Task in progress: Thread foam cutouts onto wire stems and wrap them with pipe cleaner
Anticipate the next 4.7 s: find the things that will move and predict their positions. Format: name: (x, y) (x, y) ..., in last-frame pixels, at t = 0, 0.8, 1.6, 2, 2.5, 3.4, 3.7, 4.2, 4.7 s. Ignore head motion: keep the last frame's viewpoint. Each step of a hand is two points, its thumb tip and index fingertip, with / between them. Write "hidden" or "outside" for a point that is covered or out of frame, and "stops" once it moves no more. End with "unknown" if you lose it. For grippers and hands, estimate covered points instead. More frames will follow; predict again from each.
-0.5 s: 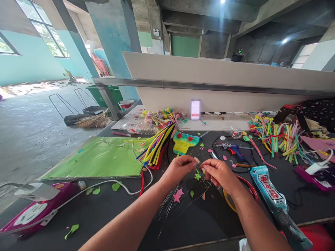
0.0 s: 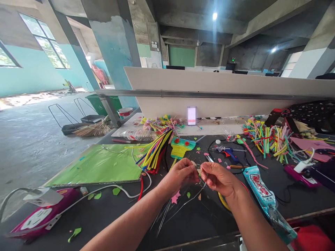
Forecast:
thin silver wire stem: (201, 190) (216, 182) (208, 181) (210, 174) (210, 173) (206, 173) (200, 167) (195, 162) (195, 165)
left hand: (196, 166)/(193, 169) (215, 174)/(212, 177) (212, 167)/(211, 177) (214, 169)/(205, 169) (210, 166)/(203, 167) (206, 165)/(203, 175) (199, 167)/(195, 170) (190, 163)/(189, 167) (192, 167)/(191, 170)
right hand: (203, 164)/(204, 170) (214, 169)/(209, 163) (211, 175)/(212, 180) (212, 170)/(214, 173) (220, 168)/(216, 172) (210, 173)/(206, 175) (208, 166)/(202, 166) (207, 163)/(202, 162) (205, 164)/(201, 164)

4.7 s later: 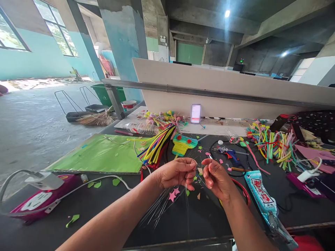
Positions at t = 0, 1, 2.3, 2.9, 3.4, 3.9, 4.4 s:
thin silver wire stem: (198, 165) (198, 169) (201, 174) (202, 174) (203, 174) (204, 173) (205, 170)
left hand: (195, 165)/(194, 169) (197, 168)/(196, 171) (201, 170)/(199, 173) (202, 174)/(201, 176) (201, 177)/(199, 176) stops
right hand: (209, 164)/(204, 164) (205, 169)/(199, 165) (211, 167)/(203, 160) (211, 173)/(202, 173) (215, 169)/(206, 171) (217, 168)/(208, 168) (219, 167)/(210, 165)

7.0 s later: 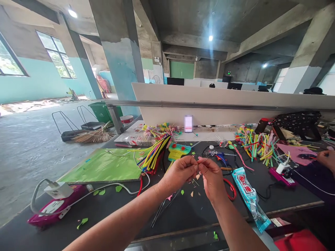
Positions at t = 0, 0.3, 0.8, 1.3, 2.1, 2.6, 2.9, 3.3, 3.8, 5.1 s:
thin silver wire stem: (198, 162) (190, 169) (192, 171) (192, 172) (193, 172) (194, 174) (195, 182) (189, 167) (181, 168) (188, 169)
left hand: (199, 166)/(196, 171) (191, 161)/(188, 163) (193, 173)/(191, 174) (191, 174)/(190, 175) (190, 174)/(191, 177) (193, 174)/(193, 176) (191, 171)/(190, 173) (182, 154)/(180, 159) (179, 154)/(179, 158) (184, 159)/(182, 162)
right hand: (200, 165)/(199, 163) (197, 169)/(194, 171) (197, 171)/(194, 175) (197, 172)/(196, 178) (198, 172)/(197, 178) (199, 172)/(197, 177) (198, 167)/(196, 168) (203, 162)/(204, 156) (184, 172)/(182, 174) (190, 175)/(190, 177)

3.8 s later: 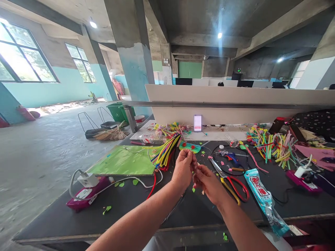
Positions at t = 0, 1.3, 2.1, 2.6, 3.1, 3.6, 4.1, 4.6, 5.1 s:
thin silver wire stem: (194, 166) (200, 167) (201, 165) (201, 167) (201, 167) (201, 168) (200, 167) (200, 164) (201, 160)
left hand: (192, 152)/(191, 156) (197, 157)/(194, 160) (201, 164)/(201, 164) (199, 165)/(199, 168) (200, 167)/(199, 170) (199, 174)/(198, 179) (192, 161)/(191, 163) (196, 164)/(195, 166) (196, 173)/(193, 176)
right hand: (197, 170)/(195, 171) (202, 172)/(203, 175) (203, 171)/(202, 174) (203, 175)/(202, 176) (203, 176)/(202, 179) (200, 183)/(202, 183) (216, 160)/(208, 161) (201, 173)/(196, 172) (201, 181)/(195, 183)

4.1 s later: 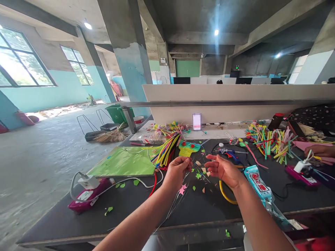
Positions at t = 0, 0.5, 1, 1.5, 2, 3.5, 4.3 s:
thin silver wire stem: (199, 165) (199, 162) (200, 158) (198, 154) (202, 155) (203, 165) (206, 164)
left hand: (191, 160)/(190, 161) (195, 162)/(194, 165) (195, 171)/(193, 174) (188, 158)/(186, 161) (190, 158)/(189, 160) (199, 159)/(198, 160) (200, 163)/(199, 164)
right hand: (215, 157)/(207, 158) (200, 171)/(196, 170) (201, 179)/(195, 181) (212, 161)/(208, 157) (218, 164)/(214, 161) (206, 164)/(204, 169) (215, 158)/(210, 155)

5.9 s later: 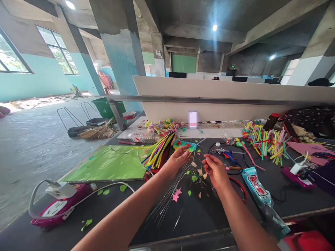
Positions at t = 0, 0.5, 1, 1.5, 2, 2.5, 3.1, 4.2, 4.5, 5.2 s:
thin silver wire stem: (200, 156) (203, 164) (203, 166) (198, 161) (194, 155) (193, 161) (192, 161) (195, 158) (195, 156) (195, 154)
left hand: (188, 152)/(190, 148) outside outside (191, 158)/(192, 157) (188, 160)/(189, 156) (187, 158)/(188, 160) (183, 157)/(185, 160) (185, 161)/(186, 165) (185, 160)/(187, 164) (182, 156)/(184, 160)
right hand: (207, 158)/(206, 156) (209, 159)/(208, 157) (207, 162)/(206, 159) (206, 163)/(203, 161) (203, 162)/(200, 160) (202, 163)/(200, 161) (202, 164)/(198, 161) (206, 162)/(203, 162) (205, 162)/(202, 162) (192, 176)/(186, 177)

